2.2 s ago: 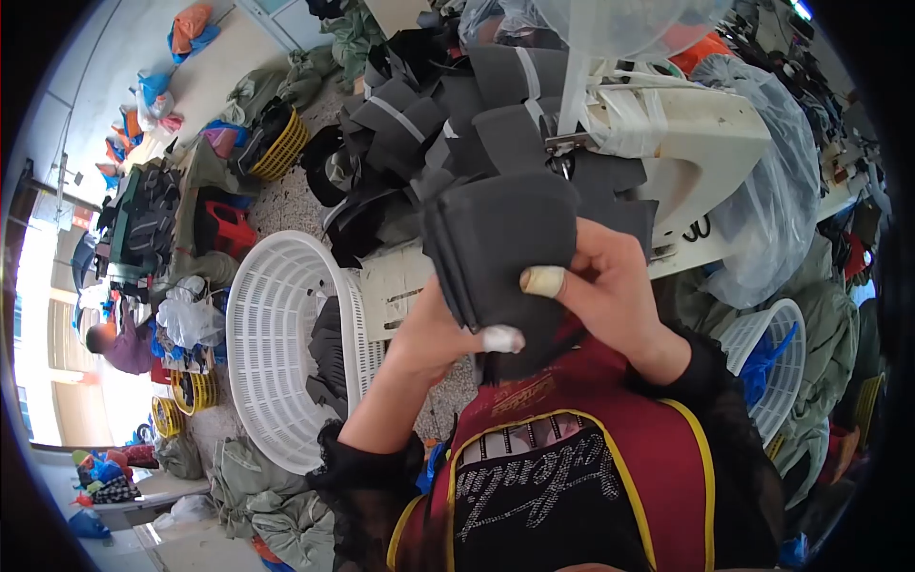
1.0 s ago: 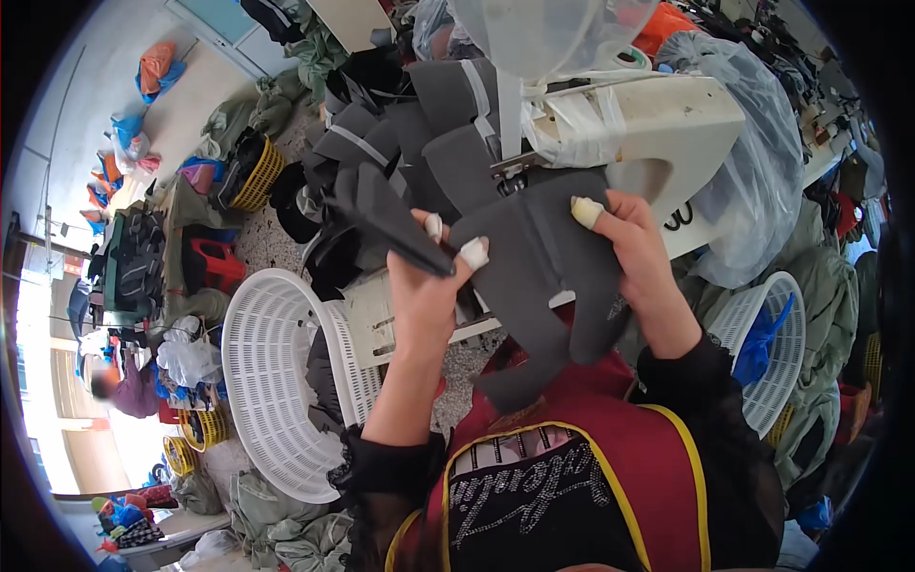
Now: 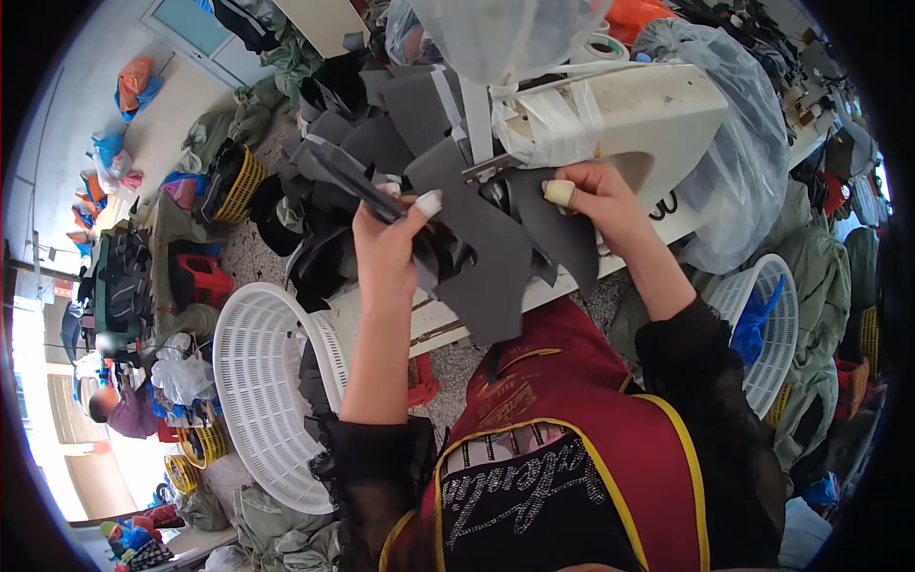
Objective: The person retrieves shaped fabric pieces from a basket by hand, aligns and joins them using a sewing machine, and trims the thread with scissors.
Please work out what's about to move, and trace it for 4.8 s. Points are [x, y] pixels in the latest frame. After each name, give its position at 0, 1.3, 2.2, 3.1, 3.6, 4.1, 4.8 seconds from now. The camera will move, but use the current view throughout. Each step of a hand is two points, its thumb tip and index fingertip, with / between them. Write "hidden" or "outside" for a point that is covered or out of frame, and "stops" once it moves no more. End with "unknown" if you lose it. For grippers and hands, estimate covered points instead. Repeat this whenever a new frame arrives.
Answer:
dark gray shaped fabric piece: [493, 222] [378, 181] stops
dark gray shaped fabric piece: hidden [533, 348] [509, 244] [470, 210] stops
small stack of dark gray fabric pieces: [350, 179] [279, 297] [384, 210] [342, 223] [494, 293] [521, 244] [507, 230]
left hand: [430, 205]/[398, 193] [307, 342]/[318, 299] [456, 226]/[417, 231] [396, 234]/[376, 218] [489, 351]/[476, 283] [447, 225]/[453, 249] [465, 243]/[464, 262]
right hand: [552, 192]/[559, 204] [541, 345]/[511, 328] [555, 212]/[552, 229] [601, 193]/[599, 170] [496, 304]/[488, 279] [568, 196]/[552, 198] [568, 229]/[564, 239]

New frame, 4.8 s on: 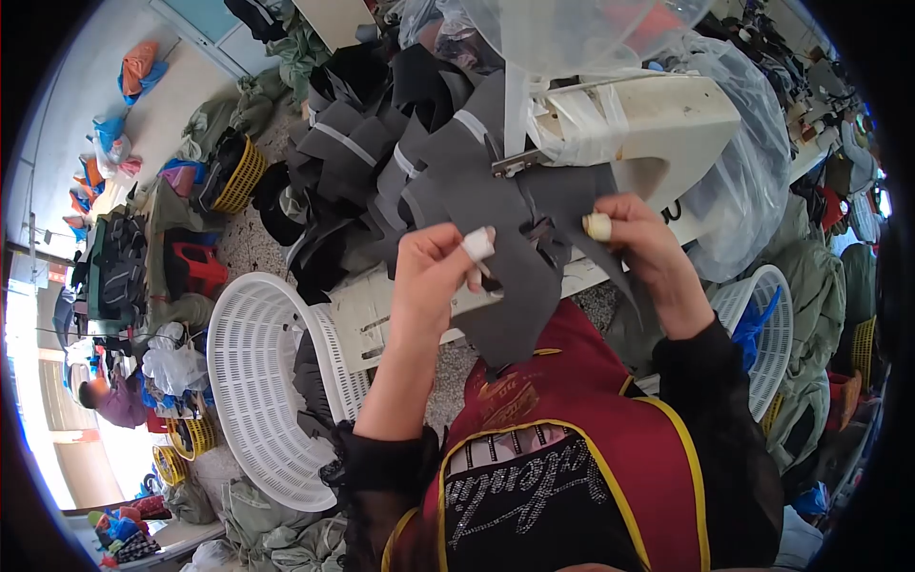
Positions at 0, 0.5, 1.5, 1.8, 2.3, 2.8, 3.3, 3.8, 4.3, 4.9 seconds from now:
small stack of dark gray fabric pieces: [518, 229] [473, 169] stops
thick stack of dark gray fabric pieces: hidden [281, 433] [332, 424] [331, 434] [327, 442] [330, 432] [264, 415] [303, 400] [355, 411] [285, 304]
dark gray shaped fabric piece: hidden hidden hidden hidden hidden hidden hidden [344, 368] [396, 338] [506, 310]
left hand: [490, 236]/[487, 255] [283, 351]/[286, 342] [316, 429]/[307, 405] [321, 441]/[315, 424] [325, 444]/[326, 418] [331, 436]/[331, 431] [261, 423]/[257, 413] [377, 397]/[353, 371] [367, 426]/[366, 390] [422, 331]/[394, 305]
right hand: [590, 227]/[585, 238] [638, 209]/[628, 205] [587, 322]/[576, 317] [574, 325]/[565, 320] [564, 328]/[556, 320] [580, 330]/[572, 323] [397, 390]/[382, 367] [352, 370]/[345, 345] [392, 374]/[381, 347] [558, 278]/[540, 275]

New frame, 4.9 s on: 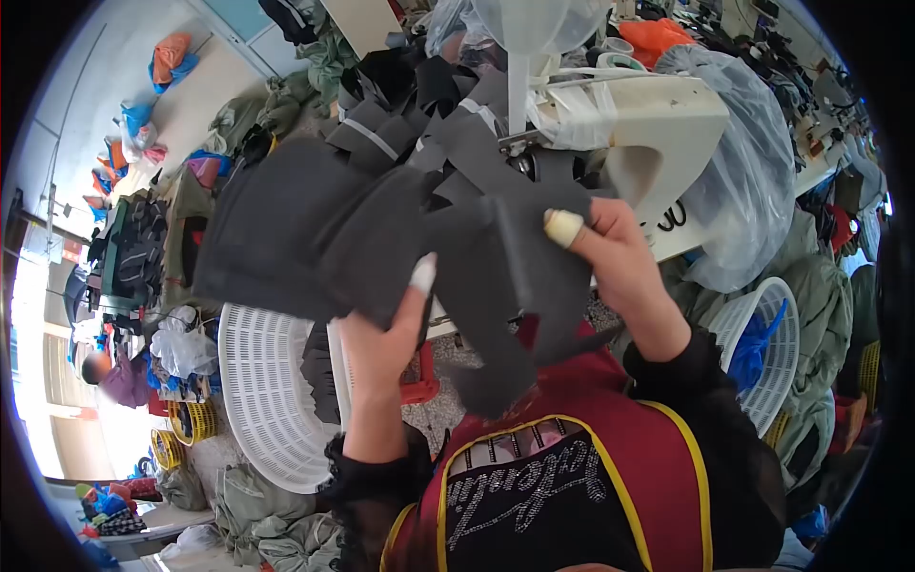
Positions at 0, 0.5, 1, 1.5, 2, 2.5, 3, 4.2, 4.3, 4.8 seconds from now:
thick stack of dark gray fabric pieces: [315, 236] [387, 170] [387, 160] [372, 147] [348, 224] [313, 232] [356, 262] [328, 299] [323, 301] [205, 313]
dark gray shaped fabric piece: [508, 265] [535, 228] [530, 218] [516, 204] [509, 180] stops
dark gray shaped fabric piece: hidden hidden hidden hidden hidden [402, 230] [435, 263] [531, 271] [501, 285] [488, 302]
left hand: [431, 272]/[409, 248] [469, 206]/[447, 182] [468, 192]/[446, 172] [419, 160]/[402, 152] [424, 250]/[421, 231] [433, 275]/[422, 252] [419, 328]/[408, 271] [368, 353]/[370, 288] [375, 354]/[372, 283] [292, 312]/[280, 260]
right hand: [551, 226]/[536, 227] [576, 171]/[563, 172] [580, 212]/[583, 229] [583, 164]/[582, 170] [454, 238]/[442, 190] [425, 258]/[427, 221] [450, 228]/[466, 230] [540, 214]/[517, 193] [509, 254]/[481, 215] [542, 250]/[490, 227]

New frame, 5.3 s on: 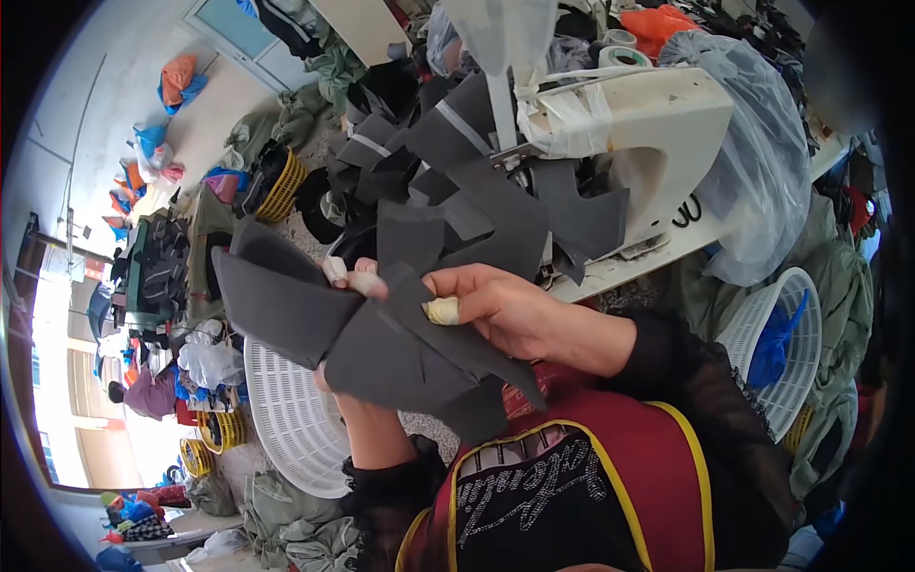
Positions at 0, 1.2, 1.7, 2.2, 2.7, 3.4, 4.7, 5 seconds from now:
thick stack of dark gray fabric pieces: [283, 300] [397, 166] [389, 153] [383, 124] [373, 129] [328, 241] [312, 339] [293, 294]
dark gray shaped fabric piece: [415, 343] [533, 231] [530, 211] [521, 207] [521, 197] [523, 206] stops
dark gray shaped fabric piece: hidden hidden hidden hidden hidden hidden [473, 361] [467, 337]
left hand: [320, 322]/[332, 277] [470, 215]/[452, 195] [467, 189]/[449, 175] [454, 159]/[434, 143] [432, 149]/[415, 137] [373, 241]/[358, 234] [380, 376]/[370, 341] [422, 329]/[382, 290]
right hand: [437, 313]/[418, 309] [589, 203]/[581, 214] [580, 193]/[576, 204] [571, 190]/[571, 204] [601, 177]/[597, 169] [551, 186]/[553, 172] [495, 345]/[473, 331] [510, 317]/[507, 325]

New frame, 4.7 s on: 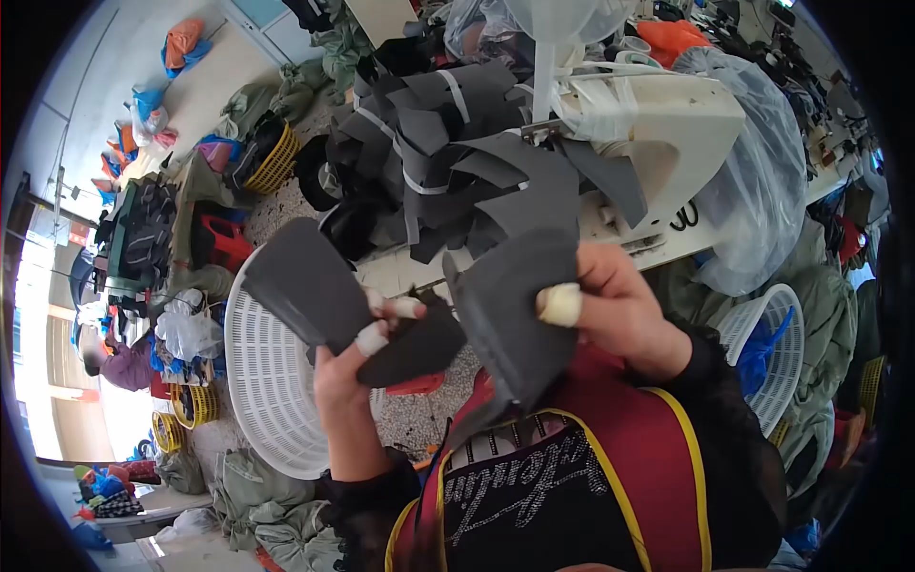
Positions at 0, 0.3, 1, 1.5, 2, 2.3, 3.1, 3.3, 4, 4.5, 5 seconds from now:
thick stack of dark gray fabric pieces: [317, 293] [312, 231] [412, 121] [409, 117] [337, 111] [428, 137] [375, 214] [413, 199] [428, 151] [426, 144] [365, 157]
dark gray shaped fabric piece: [512, 315] [507, 288] [554, 197] [551, 189] [520, 145] [520, 145] [520, 145] [520, 145] [520, 145] hidden hidden
dark gray shaped fabric piece: hidden hidden hidden hidden hidden hidden [534, 256] [553, 262] [558, 196] [546, 186] [499, 123]
left hand: [391, 338]/[380, 300] [453, 281]/[411, 237] [495, 165]/[473, 152] [497, 167]/[472, 153] [404, 123]/[396, 122] [509, 225]/[491, 193] [448, 220]/[452, 213] [482, 234]/[480, 215] [493, 178]/[484, 174] [500, 168]/[485, 163] [429, 215]/[431, 180]
right hand: [533, 301]/[509, 286] [552, 272]/[545, 281] [597, 159]/[592, 169] [596, 179]/[590, 196] [635, 160]/[638, 141] [556, 170]/[547, 131] [558, 229]/[536, 230] [580, 224]/[558, 226] [602, 166]/[592, 171] [603, 192]/[595, 202] [595, 170]/[593, 129]

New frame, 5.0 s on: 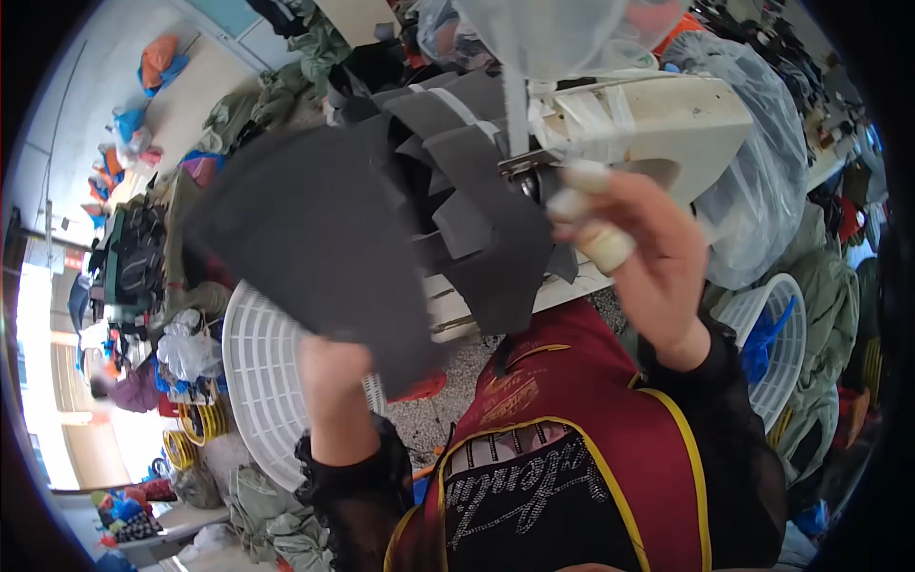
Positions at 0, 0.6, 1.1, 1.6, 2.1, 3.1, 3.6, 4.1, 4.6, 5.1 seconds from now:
thick stack of dark gray fabric pieces: [315, 236] [427, 276] [344, 250] [386, 190] [381, 153] [205, 561] [147, 459] outside outside outside
dark gray shaped fabric piece: hidden [514, 269] [530, 285] [534, 234] [523, 226] [505, 235] stops
black-handled scissors: [683, 218] [683, 218] [683, 218] [683, 218] [683, 218] [685, 216] [685, 215] [664, 297] [503, 127] [475, 118]
left hand: [393, 294]/[391, 252] [443, 349]/[455, 307] [473, 279]/[439, 241] [488, 217]/[454, 198] [479, 186]/[444, 174] outside [370, 408]/[245, 359] [509, 87]/[415, 18] [474, 92]/[422, 30] [545, 88]/[482, 33]
right hand: [582, 233]/[580, 182] [546, 263]/[531, 255] [582, 248]/[565, 262] [585, 203]/[575, 216] [576, 189]/[579, 203] [675, 212]/[681, 203] [685, 217]/[693, 213] [664, 360]/[679, 306] [542, 209]/[577, 200] [509, 193]/[565, 186]

